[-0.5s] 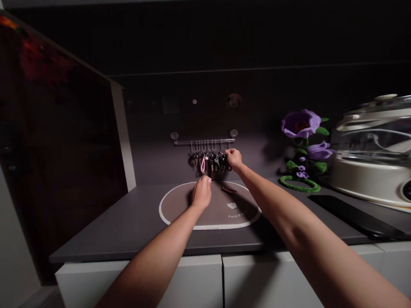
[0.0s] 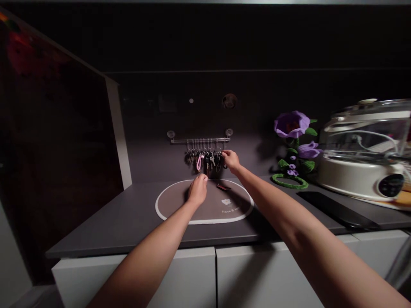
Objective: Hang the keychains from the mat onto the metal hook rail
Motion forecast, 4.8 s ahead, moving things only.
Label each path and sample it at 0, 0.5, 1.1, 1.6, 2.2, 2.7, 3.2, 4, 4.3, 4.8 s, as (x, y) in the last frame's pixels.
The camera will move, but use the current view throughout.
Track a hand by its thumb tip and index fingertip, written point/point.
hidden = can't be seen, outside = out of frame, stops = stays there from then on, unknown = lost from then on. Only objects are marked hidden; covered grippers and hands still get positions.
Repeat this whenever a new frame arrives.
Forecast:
keychain with dark red strap: (223, 187) (223, 187) (222, 188) (223, 188) (222, 184) (221, 179) (222, 178) (229, 152) (226, 151) (227, 156)
left hand: (205, 179)/(208, 182) (206, 180)/(209, 181) (212, 185)/(211, 187) (219, 183)/(217, 187) (217, 178)/(219, 180) (217, 171)/(219, 172) (222, 171)/(221, 171) (214, 167)/(215, 168) stops
right hand: (222, 153)/(220, 152) (224, 170)/(223, 168) (226, 186)/(224, 187) (226, 185)/(224, 187) (224, 182)/(223, 184) (223, 175)/(222, 174) (223, 173)/(224, 174) (230, 147)/(230, 148) (227, 148)/(227, 147) (226, 153)/(227, 153)

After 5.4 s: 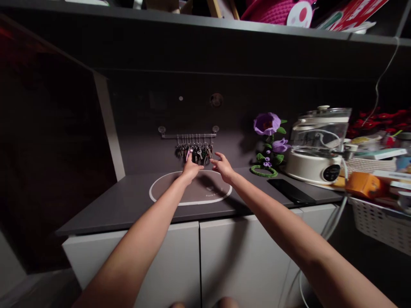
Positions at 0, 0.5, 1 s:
left hand: (205, 167)/(193, 153) (194, 201)/(178, 169) (195, 193)/(188, 175)
right hand: (211, 160)/(214, 153) (209, 195)/(220, 165) (236, 184)/(236, 171)

